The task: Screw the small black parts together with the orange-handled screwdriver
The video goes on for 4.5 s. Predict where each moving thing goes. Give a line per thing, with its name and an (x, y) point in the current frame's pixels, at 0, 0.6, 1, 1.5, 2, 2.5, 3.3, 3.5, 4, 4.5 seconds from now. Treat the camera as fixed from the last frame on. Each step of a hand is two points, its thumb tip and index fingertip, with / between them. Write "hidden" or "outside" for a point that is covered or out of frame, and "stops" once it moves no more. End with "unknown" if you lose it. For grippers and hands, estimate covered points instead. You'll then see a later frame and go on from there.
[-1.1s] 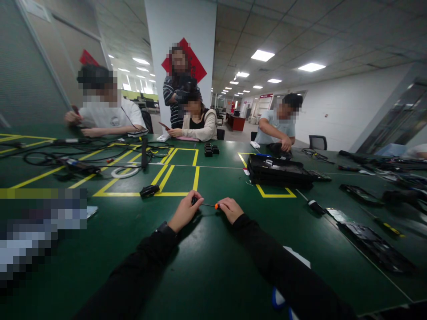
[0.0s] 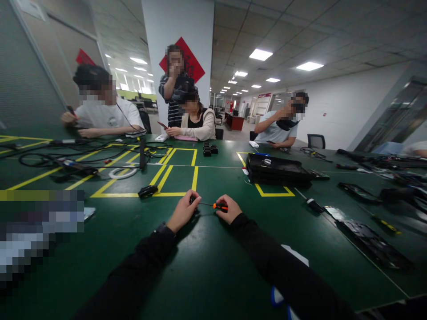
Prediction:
left hand: (201, 198)/(200, 199) (195, 193)/(200, 199) stops

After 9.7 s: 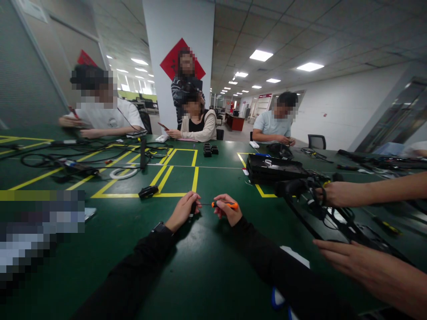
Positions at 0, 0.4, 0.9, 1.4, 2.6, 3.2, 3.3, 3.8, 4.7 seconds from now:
right hand: (218, 202)/(215, 200) (218, 204)/(214, 203) (217, 205)/(212, 202) (214, 214)/(207, 202) (215, 209)/(212, 205) (218, 205)/(216, 204) stops

